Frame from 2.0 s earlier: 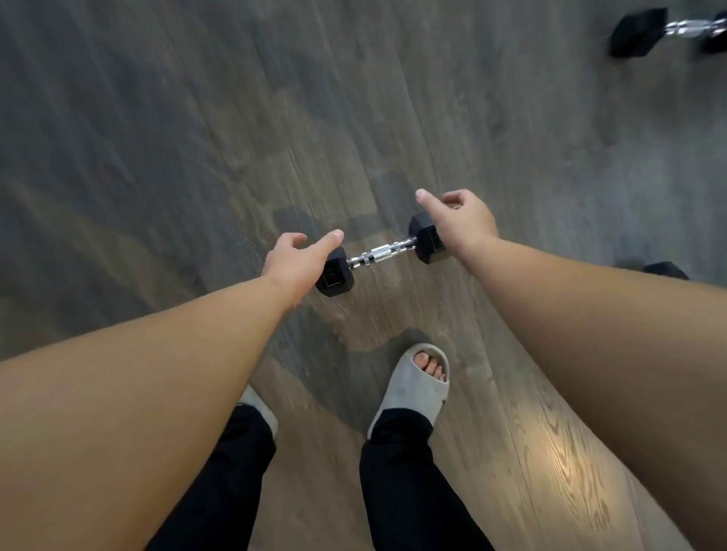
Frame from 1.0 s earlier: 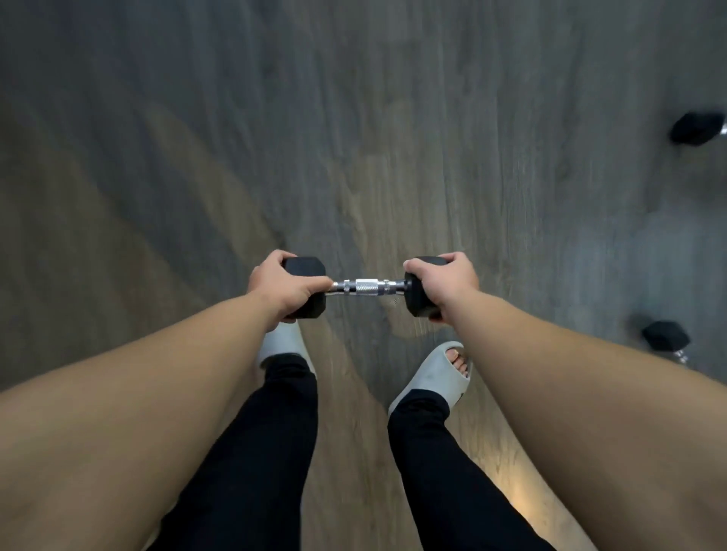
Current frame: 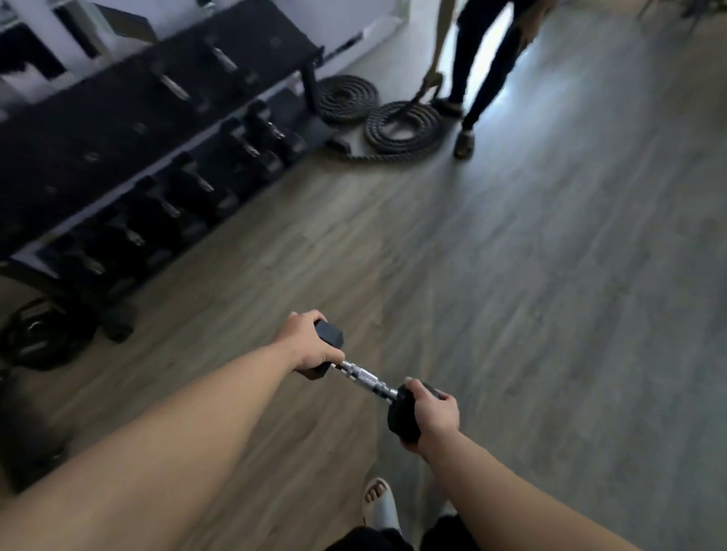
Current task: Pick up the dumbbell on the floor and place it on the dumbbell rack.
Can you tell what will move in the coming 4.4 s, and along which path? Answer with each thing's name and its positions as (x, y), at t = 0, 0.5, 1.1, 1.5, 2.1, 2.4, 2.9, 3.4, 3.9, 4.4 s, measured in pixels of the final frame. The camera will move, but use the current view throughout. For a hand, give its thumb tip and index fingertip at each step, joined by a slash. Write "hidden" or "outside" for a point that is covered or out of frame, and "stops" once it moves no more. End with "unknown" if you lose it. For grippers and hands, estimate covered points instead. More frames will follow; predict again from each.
black hex dumbbell with chrome handle: (366, 378) (264, 289) (132, 209) (102, 166) (112, 126) (125, 117) (137, 116) (143, 127) (135, 118) (136, 121)
left hand: (346, 359)/(331, 331) (230, 264)/(213, 248) (88, 177)/(76, 164) (60, 128)/(54, 119) (79, 91)/(72, 80) (97, 87)/(96, 73) (113, 93)/(116, 77) (117, 105)/(121, 89) (103, 89)/(106, 87) (34, 91)/(34, 93)
right hand: (404, 378)/(423, 389) (291, 275)/(307, 286) (152, 199)/(182, 218) (120, 157)/(149, 177) (130, 120)/(158, 138) (139, 114)/(164, 130) (147, 115)/(167, 124) (154, 128)/(172, 134) (148, 114)/(159, 118) (110, 112)/(120, 117)

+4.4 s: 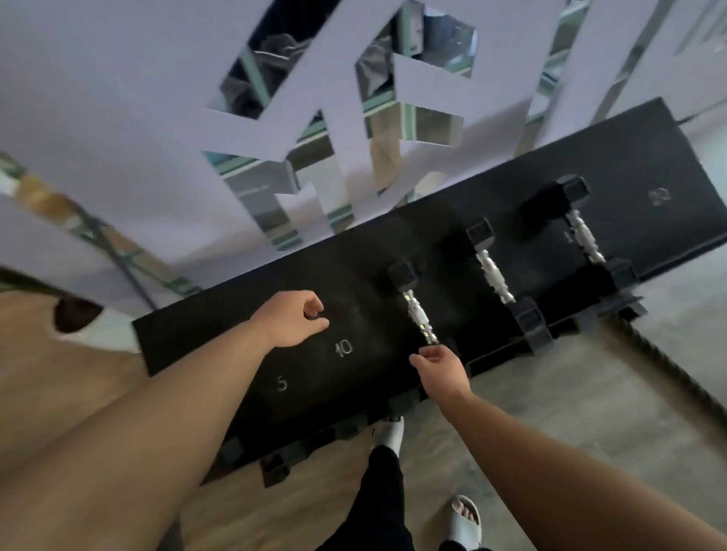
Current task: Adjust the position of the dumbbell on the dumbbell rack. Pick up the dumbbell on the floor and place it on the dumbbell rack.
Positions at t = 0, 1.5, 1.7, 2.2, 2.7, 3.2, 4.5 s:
black hex dumbbell with chrome handle: hidden (198, 417) (200, 414) (200, 414) (282, 380) (338, 352) (237, 404)
left hand: (327, 322)/(322, 311) (179, 404)/(191, 360) (179, 398)/(194, 360) (183, 394)/(200, 360) (269, 358)/(284, 326) (319, 330)/(336, 300) (400, 476)/(404, 455)
right hand: (412, 356)/(419, 353) (207, 437)/(247, 446) (211, 436)/(249, 446) (215, 438)/(248, 441) (300, 404)/(330, 411) (354, 377)/(378, 388) outside

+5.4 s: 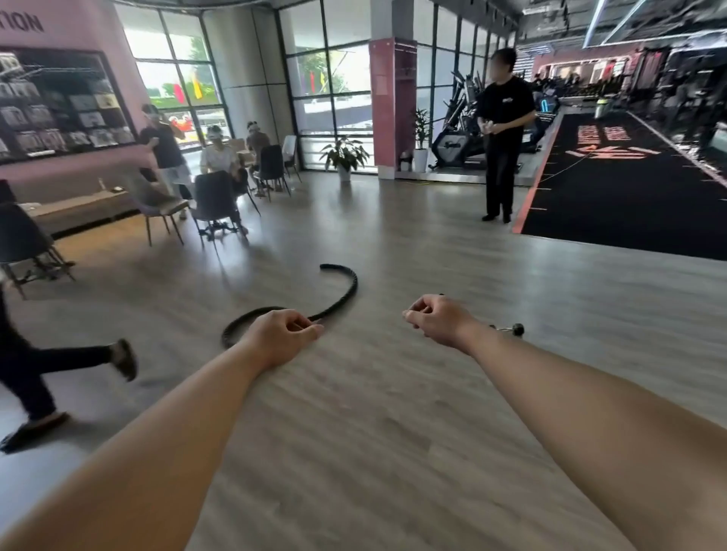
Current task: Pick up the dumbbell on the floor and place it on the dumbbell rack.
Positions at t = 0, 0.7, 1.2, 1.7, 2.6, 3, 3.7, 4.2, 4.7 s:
small black hex dumbbell: hidden (436, 303) (436, 303) (436, 303) (436, 303) (436, 303) (436, 303) (434, 303) (410, 261)
left hand: (324, 328)/(313, 337) (414, 257)/(407, 261) (436, 223)/(430, 226) (432, 215)/(427, 219) (416, 213)/(412, 219) (422, 227)/(421, 232) (424, 284)/(422, 294) (428, 302)/(423, 304) (404, 260)/(398, 264)
right hand: (403, 314)/(411, 321) (453, 261)/(458, 267) (470, 224)/(474, 226) (472, 215)/(476, 218) (440, 212)/(443, 214) (442, 226)/(445, 229) (434, 283)/(437, 284) (436, 296)/(439, 297) (412, 253)/(415, 257)

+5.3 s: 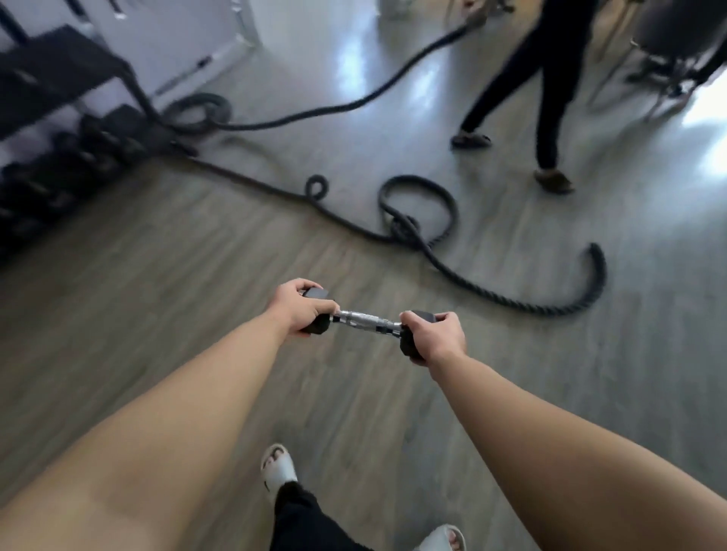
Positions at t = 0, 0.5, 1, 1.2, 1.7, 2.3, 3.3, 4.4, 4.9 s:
small black hex dumbbell: (363, 322) (109, 318) outside outside outside outside outside outside outside
left hand: (333, 310)/(316, 292) (69, 314)/(57, 303) outside outside outside outside outside outside outside
right hand: (393, 313)/(415, 318) (145, 305)/(179, 304) outside/(32, 261) outside outside outside outside outside outside

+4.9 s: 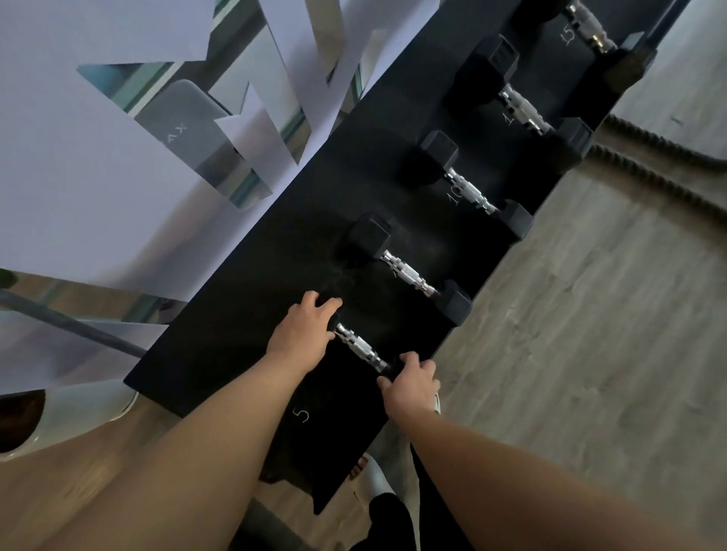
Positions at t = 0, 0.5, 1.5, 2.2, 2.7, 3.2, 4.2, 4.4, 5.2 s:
left hand: (332, 331)/(337, 294) (330, 333)/(334, 296) (331, 335)/(333, 295) (340, 336)/(339, 315) (586, 436)/(554, 412) outside unknown
right hand: (383, 375)/(403, 355) (368, 391)/(391, 354) (382, 386)/(390, 349) (417, 350)/(428, 333) outside outside unknown

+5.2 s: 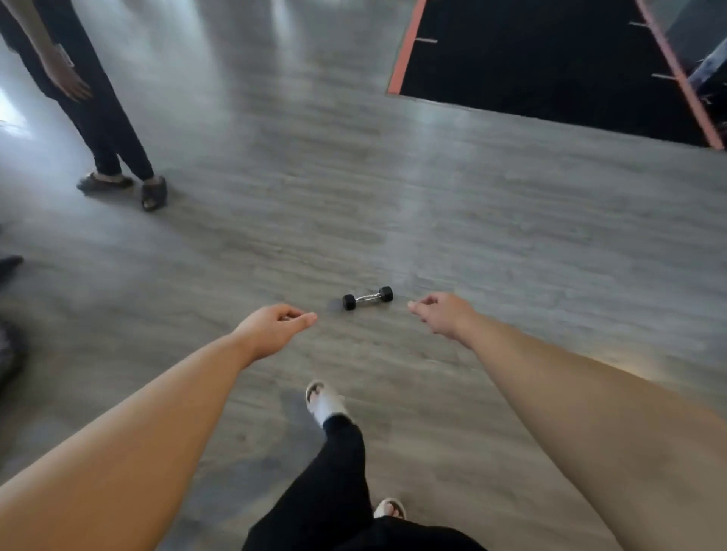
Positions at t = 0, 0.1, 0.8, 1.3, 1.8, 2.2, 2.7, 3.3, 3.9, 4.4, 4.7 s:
small black hex dumbbell: (368, 299) (368, 299) (368, 299) (368, 298) (363, 290) (340, 232) (281, 274) outside hidden hidden hidden
left hand: (317, 315)/(308, 324) (320, 288)/(312, 298) (342, 247)/(339, 258) (359, 286)/(346, 293) (352, 285)/(343, 286) (327, 226)/(313, 232) (266, 283)/(238, 293) outside unknown
right hand: (405, 302)/(415, 313) (400, 284)/(409, 293) (381, 248)/(388, 254) (372, 285)/(383, 287) (372, 276)/(379, 277) (349, 213)/(358, 213) (293, 253)/(297, 249) outside unknown

